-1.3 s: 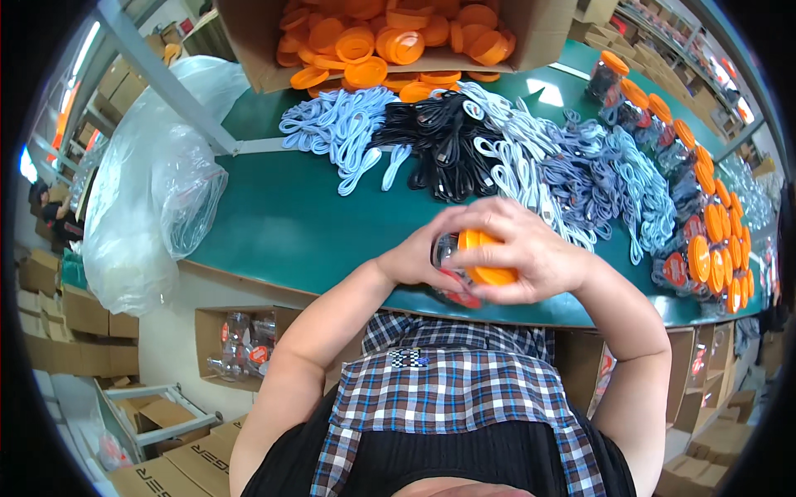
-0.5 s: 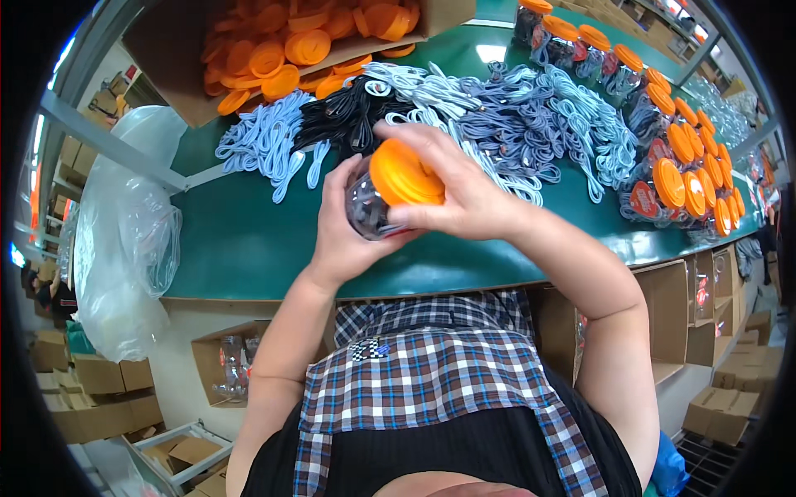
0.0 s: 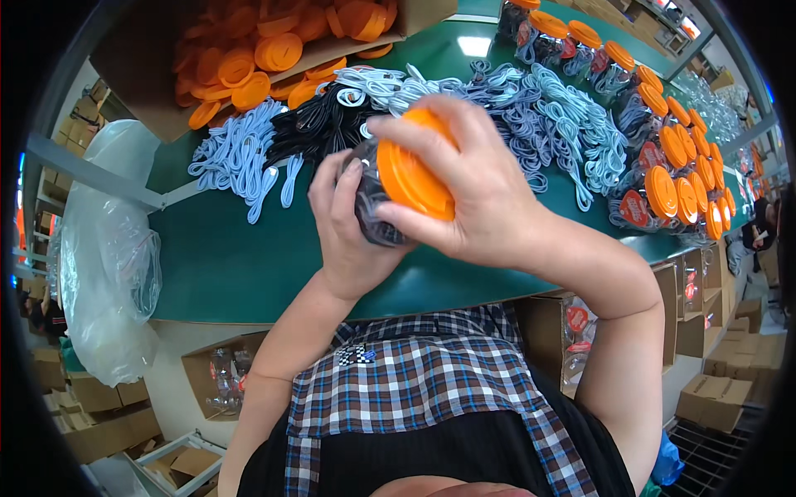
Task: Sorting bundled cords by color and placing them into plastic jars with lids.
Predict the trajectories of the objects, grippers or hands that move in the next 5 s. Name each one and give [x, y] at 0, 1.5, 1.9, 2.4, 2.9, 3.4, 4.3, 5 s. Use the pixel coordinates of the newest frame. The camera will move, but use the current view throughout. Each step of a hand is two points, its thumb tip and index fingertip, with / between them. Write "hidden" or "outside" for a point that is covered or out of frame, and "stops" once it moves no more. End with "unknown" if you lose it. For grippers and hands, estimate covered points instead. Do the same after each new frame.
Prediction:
clear plastic jar with red label: [386, 193] [392, 221] [379, 214] [467, 22] [488, 26] [474, 21] stops
orange jar lid: [418, 168] [398, 205] [391, 191] outside [493, 2] [480, 0] stops
bunch of mixed-color coiled cords: hidden hidden hidden hidden hidden [248, 172] [277, 243] [264, 255]
left hand: [423, 223]/[363, 151] [418, 260]/[377, 162] [423, 247]/[368, 155] [347, 251]/[326, 207] [294, 235]/[283, 219] [248, 190]/[236, 184] [296, 269]/[298, 255] [273, 246]/[269, 233]
right hand: [392, 208]/[376, 125] [423, 248]/[379, 168] [424, 238]/[368, 168] [462, 9]/outside [470, 17]/[483, 9] [409, 55]/[403, 43] [289, 261]/[293, 243] [336, 161]/[317, 153]

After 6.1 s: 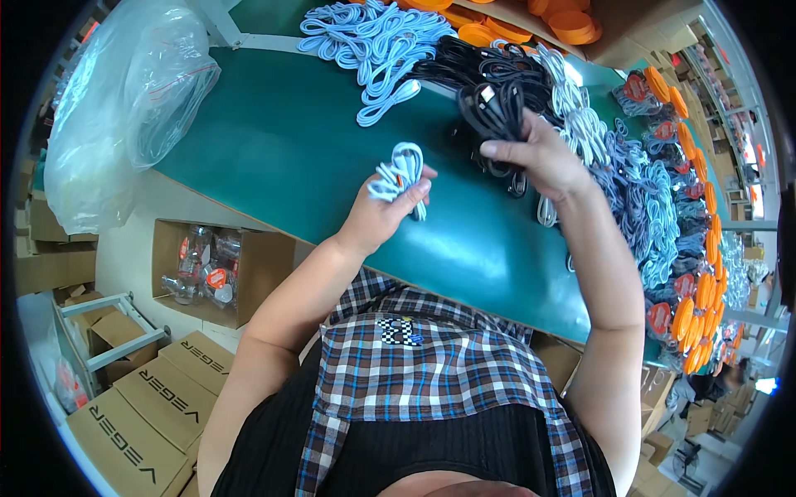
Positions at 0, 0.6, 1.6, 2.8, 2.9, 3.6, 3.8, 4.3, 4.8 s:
bunch of mixed-color coiled cords: [400, 178] [403, 203] [419, 211] [437, 189] [448, 191] [429, 172] [427, 173] [417, 164] [456, 188]
left hand: [424, 193]/[428, 177] [440, 212]/[442, 191] [446, 223]/[443, 207] [456, 208]/[450, 163] [458, 209]/[454, 164] [452, 189]/[439, 153] [448, 188]/[438, 155] [443, 184]/[439, 152] [470, 213]/[466, 169]
right hand: [484, 150]/[482, 123] [454, 236]/[462, 210] [561, 140]/[575, 128] [609, 195]/[612, 180] [608, 191]/[612, 176] [583, 188]/[585, 172] [586, 184]/[587, 171] [605, 140]/[617, 131] [493, 203]/[495, 178]

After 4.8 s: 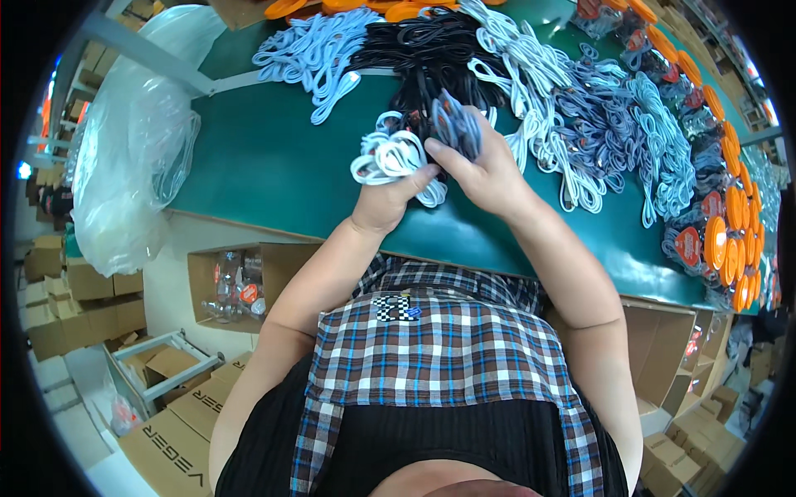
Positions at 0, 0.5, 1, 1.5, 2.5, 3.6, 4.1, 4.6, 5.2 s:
bunch of mixed-color coiled cords: [400, 153] [419, 210] [390, 196] [393, 155] [366, 151] [422, 194] [430, 219] [416, 171] [376, 131]
clear plastic jar with red label: hidden hidden hidden hidden hidden hidden hidden [607, 326] [649, 347]
left hand: [422, 172]/[410, 134] [435, 246]/[419, 174] [413, 234]/[419, 189] [402, 170]/[401, 128] [384, 167]/[386, 131] [434, 169]/[460, 175] [443, 224]/[460, 188] [404, 180]/[420, 132] [389, 154]/[387, 113]
right hand: [435, 155]/[436, 132] [437, 216]/[423, 176] [405, 193]/[424, 156] [645, 143]/[650, 145] [639, 126]/[649, 131] [441, 179]/[422, 171] [441, 175]/[432, 168] [618, 340]/[630, 328] [646, 368]/[676, 340]

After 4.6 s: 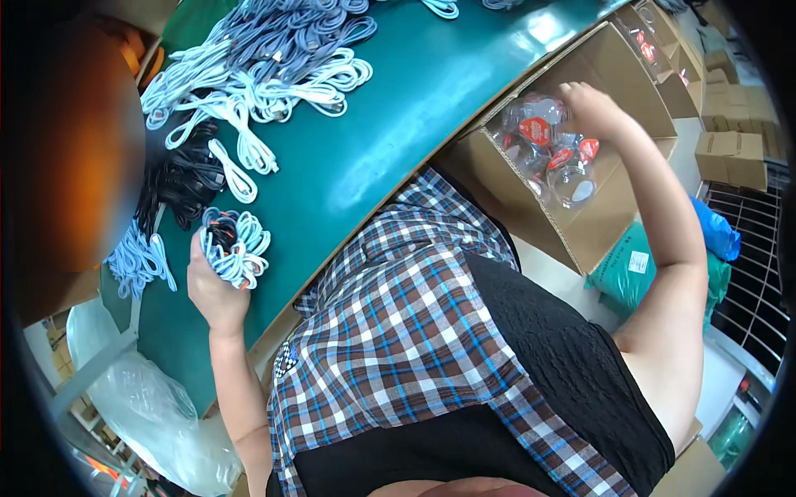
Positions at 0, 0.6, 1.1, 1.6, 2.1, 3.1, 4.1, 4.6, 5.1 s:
bunch of mixed-color coiled cords: [234, 246] [190, 262] [120, 335] [179, 270] [189, 303] [213, 298] [178, 286] [189, 308] [184, 322]
clear plastic jar with red label: [542, 122] [599, 99] [228, 256] [242, 245] [213, 289] [227, 283] [187, 271] [190, 282] [189, 300]
orange jar lid: hidden hidden hidden hidden hidden [79, 276] [111, 257] [163, 285] [165, 309]
left hand: [238, 258]/[200, 229] [215, 256]/[178, 247] [156, 315]/[110, 306] [221, 281]/[141, 271] [243, 294]/[168, 273] [251, 314]/[177, 291] [225, 295]/[162, 300] [212, 294]/[158, 303] [209, 287]/[155, 295]
right hand: [567, 122]/[564, 100] [620, 120]/[617, 65] [251, 287]/[148, 211] [247, 320]/[193, 265] [216, 330]/[162, 340] [139, 270]/[134, 263] [80, 250]/[90, 241] [133, 333]/[117, 322] [172, 327]/[140, 320]

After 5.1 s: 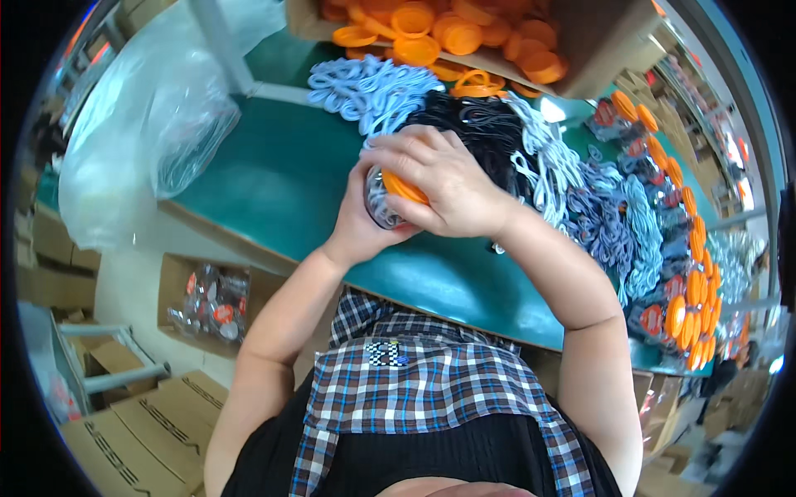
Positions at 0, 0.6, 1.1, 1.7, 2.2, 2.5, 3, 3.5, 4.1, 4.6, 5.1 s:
bunch of mixed-color coiled cords: [383, 203] [422, 218] [473, 245] [554, 250] [676, 152] [679, 188] [681, 213] [675, 206] [666, 206] stops
clear plastic jar with red label: [391, 199] [435, 210] [488, 242] [568, 250] [677, 160] [684, 193] [684, 218] [677, 210] [669, 211] stops
orange jar lid: [408, 184] [469, 198] [517, 229] [611, 254] [701, 152] [699, 177] [688, 207] [688, 205] [679, 204] stops
pile of teal coiled cords: [642, 236] [642, 236] [642, 236] [642, 236] [642, 236] [642, 236] [638, 253] [636, 250] [634, 249] [630, 257] [620, 266]
left hand: [417, 224]/[395, 157] [440, 237]/[450, 177] [484, 259]/[517, 207] [547, 283]/[569, 202] [467, 268]/[481, 233] [584, 209]/[602, 191] [651, 221]/[644, 206] [637, 236]/[625, 226] [633, 219]/[626, 218] [641, 234]/[636, 223] [632, 198]/[630, 191]
right hand: [392, 195]/[383, 143] [446, 215]/[473, 157] [501, 246]/[526, 189] [587, 278]/[609, 220] [684, 162]/[688, 132] [685, 191]/[683, 165] [675, 223]/[681, 188] [670, 218]/[674, 188] [672, 226]/[679, 210] [642, 240]/[645, 240] [643, 234]/[640, 225]

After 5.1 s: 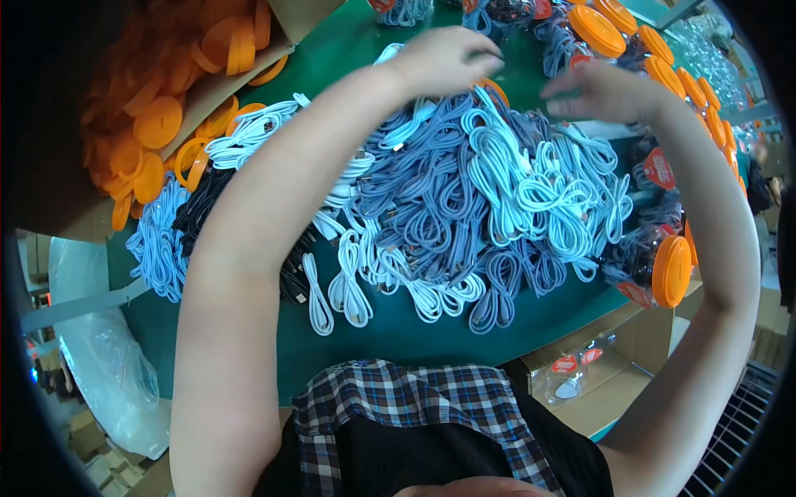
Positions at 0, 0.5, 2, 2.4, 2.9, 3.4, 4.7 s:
orange jar lid: [493, 92] hidden [216, 227] stops
bunch of light blue coiled cords: hidden hidden [202, 276] [233, 322] [232, 342] [257, 356] [207, 338]
left hand: [500, 76]/[497, 62] [431, 93]/[427, 76] [215, 296]/[204, 285] [237, 341]/[232, 333] [242, 357]/[230, 345] [256, 362]/[238, 343] [217, 345]/[210, 325]
right hand: [557, 118]/[549, 99] [422, 77]/[423, 61] [188, 204]/[167, 197] [206, 278]/[195, 277] [239, 340]/[230, 327] [271, 370]/[254, 352] [218, 203]/[210, 196]

